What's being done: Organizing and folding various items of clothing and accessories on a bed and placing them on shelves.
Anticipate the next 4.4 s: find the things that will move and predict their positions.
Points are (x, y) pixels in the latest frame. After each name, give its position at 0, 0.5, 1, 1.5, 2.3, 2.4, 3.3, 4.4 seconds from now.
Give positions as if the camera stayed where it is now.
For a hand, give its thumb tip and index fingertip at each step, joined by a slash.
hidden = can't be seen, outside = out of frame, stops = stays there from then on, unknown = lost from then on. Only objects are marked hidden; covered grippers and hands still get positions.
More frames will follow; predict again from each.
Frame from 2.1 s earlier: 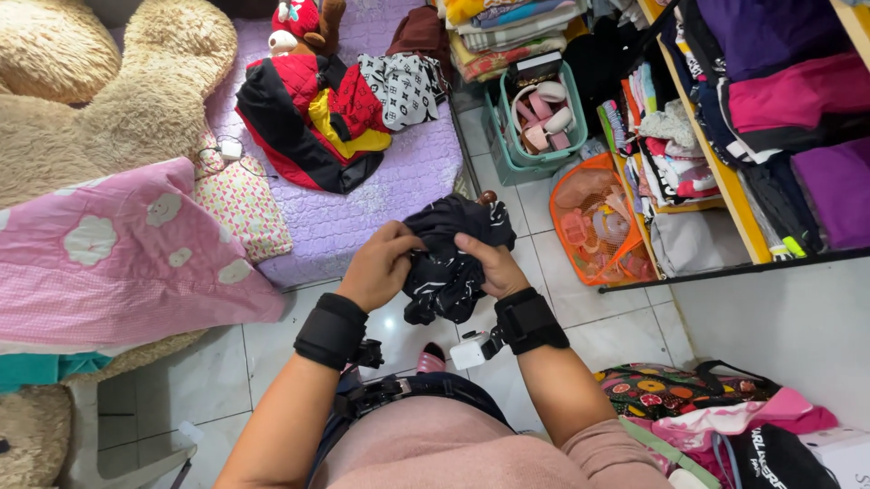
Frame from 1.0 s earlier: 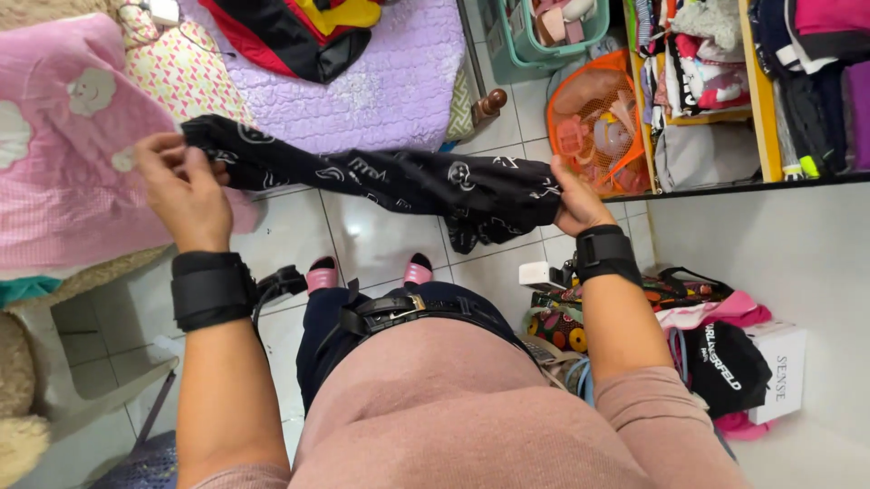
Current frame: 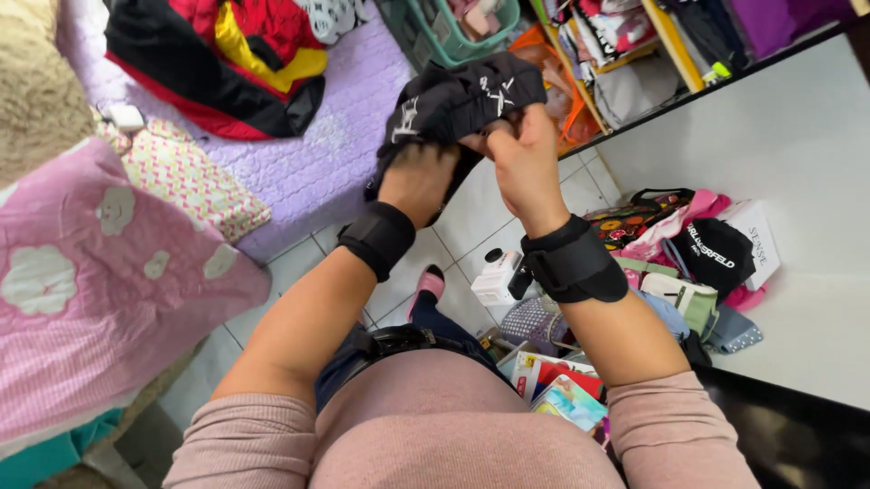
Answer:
black pants with white smiley print: (451, 111) (454, 136) (398, 192) (412, 184) (453, 215) (449, 224) (411, 293) (316, 273)
left hand: (450, 181)/(460, 159) (425, 224)/(424, 180) (326, 185)/(317, 169) (350, 209)/(321, 190) (419, 301)/(429, 283) (418, 294)/(432, 286) (405, 272)/(406, 253) (315, 398)/(298, 408)
right hand: (482, 137)/(482, 86) (554, 91)/(556, 102) (504, 122)/(488, 103) (513, 109)/(507, 103) (453, 161)/(491, 131) (446, 186)/(484, 127) (452, 252)/(402, 216) (337, 252)/(315, 246)

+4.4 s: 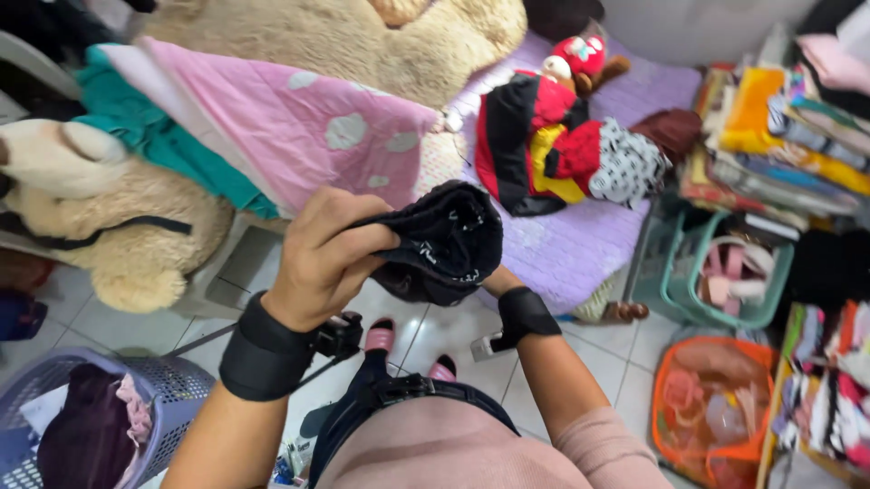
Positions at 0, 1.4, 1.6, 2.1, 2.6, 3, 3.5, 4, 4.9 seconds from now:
black pants with white smiley print: (442, 244) (317, 76) (339, 82) (358, 77) (355, 71) (361, 82) (369, 48) (496, 76) (523, 148)
right hand: (456, 265)/(449, 250) (391, 63)/(398, 57) (397, 57)/(405, 53) (417, 93)/(417, 99) (418, 66)/(410, 80) (420, 90)/(414, 101) (450, 23)/(455, 8) (557, 83)/(639, 39) (585, 136)/(573, 75)

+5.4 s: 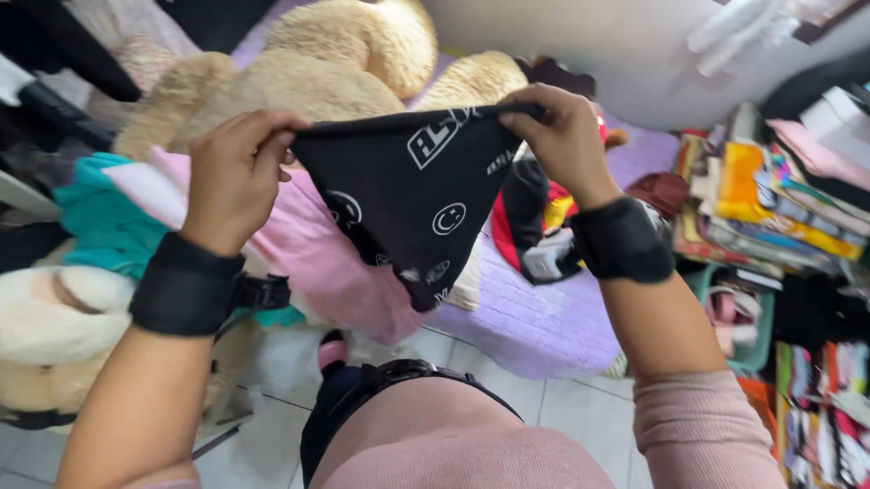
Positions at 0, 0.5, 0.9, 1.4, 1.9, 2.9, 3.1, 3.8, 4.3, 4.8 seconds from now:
black pants with white smiley print: (415, 190) (347, 120) (362, 140) (392, 133) (391, 147) (397, 148) (401, 145) (397, 137) (400, 134) (400, 145)
left hand: (291, 134)/(305, 124) (290, 106)/(284, 79) (352, 199)/(368, 181) (387, 151)/(384, 152) (382, 221)/(393, 193) (393, 203)/(413, 186) (400, 184)/(391, 164) (363, 179)/(358, 165) (399, 158)/(393, 135) (432, 201)/(439, 171)
right hand: (509, 121)/(510, 99) (386, 123)/(389, 81) (411, 181)/(409, 164) (395, 106)/(387, 95) (450, 236)/(412, 207) (458, 217)/(440, 204) (456, 171)/(445, 188) (458, 160)/(448, 141) (447, 161)/(446, 150) (472, 184)/(460, 170)

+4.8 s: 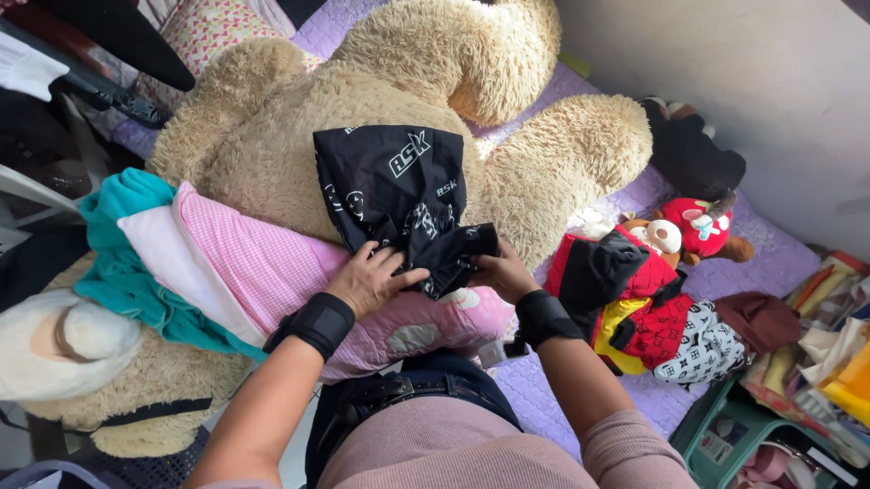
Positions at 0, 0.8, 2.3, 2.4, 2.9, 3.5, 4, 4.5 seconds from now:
black pants with white smiley print: (398, 204) (400, 219) (388, 228) (387, 214) (393, 204) (406, 193) stops
left hand: (406, 296)/(422, 269) (383, 232)/(382, 215) (349, 291)/(361, 246) (353, 269)/(359, 245) (364, 174)/(357, 156) (379, 156)/(368, 143) (363, 144)/(357, 143) (371, 149)/(357, 147)
right hand: (478, 264)/(473, 239) (461, 286)/(445, 243) (438, 260)/(438, 221) (433, 261)/(446, 217) (441, 210)/(448, 206) (451, 193)/(463, 204) (472, 198)/(475, 200) (447, 196)/(459, 200)

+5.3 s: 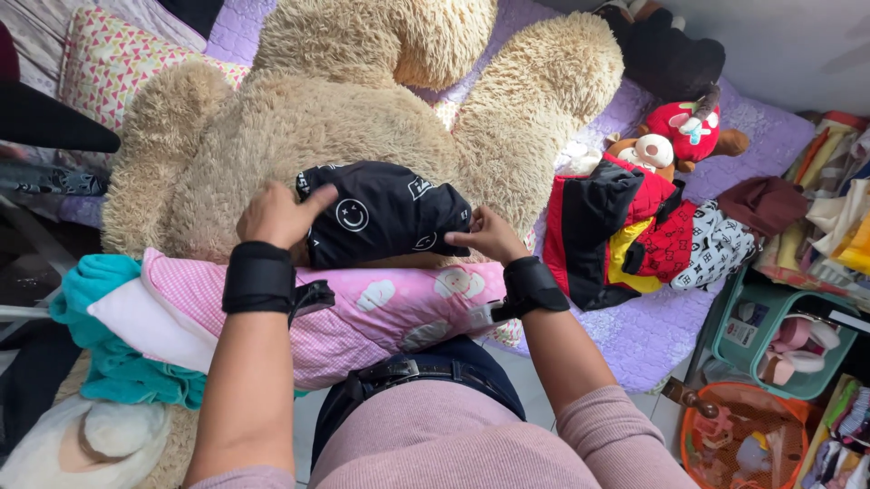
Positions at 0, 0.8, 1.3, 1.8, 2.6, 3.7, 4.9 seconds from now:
black pants with white smiley print: (383, 213) (388, 238) (329, 250) (332, 272) (318, 284) (270, 359) (331, 273)
left hand: (326, 184)/(288, 195) (341, 218)/(303, 199) (242, 327)/(225, 285) (295, 362)/(279, 361) (286, 418)/(299, 401) (229, 473)/(185, 439) (184, 352)/(150, 384)
right hand: (450, 237)/(473, 229) (441, 234)/(446, 235) (473, 326)/(459, 332) (402, 400)/(347, 361) (359, 320)/(361, 269) (322, 360)/(307, 296) (407, 348)/(376, 327)

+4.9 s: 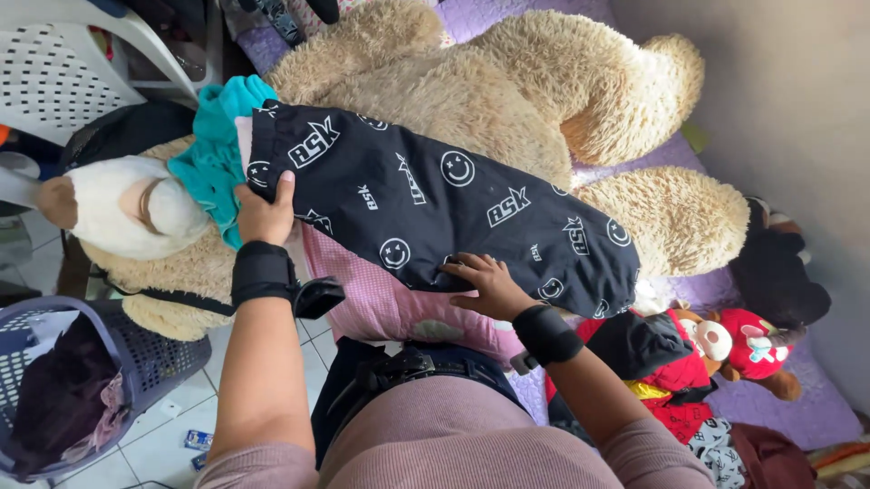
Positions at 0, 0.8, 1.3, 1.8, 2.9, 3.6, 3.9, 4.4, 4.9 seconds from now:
black pants with white smiley print: (442, 204) (432, 196) (447, 186) (534, 234) (686, 326) (617, 285) (692, 283) (451, 268) (429, 236)
left hand: (290, 180)/(245, 186) (256, 118)/(241, 137) (291, 74)/(275, 65) (536, 182)/(554, 148) (646, 219)/(720, 178) (643, 166)/(758, 128) (661, 95)/(758, 60) (349, 272)/(372, 267) (344, 245)/(361, 229)
right hand: (455, 304)/(445, 269) (428, 286)/(433, 251) (404, 251)/(410, 232) (468, 287)/(452, 270) (676, 422)/(779, 448) (771, 389)/(832, 356) outside (468, 362)/(465, 335) (447, 326)/(476, 305)

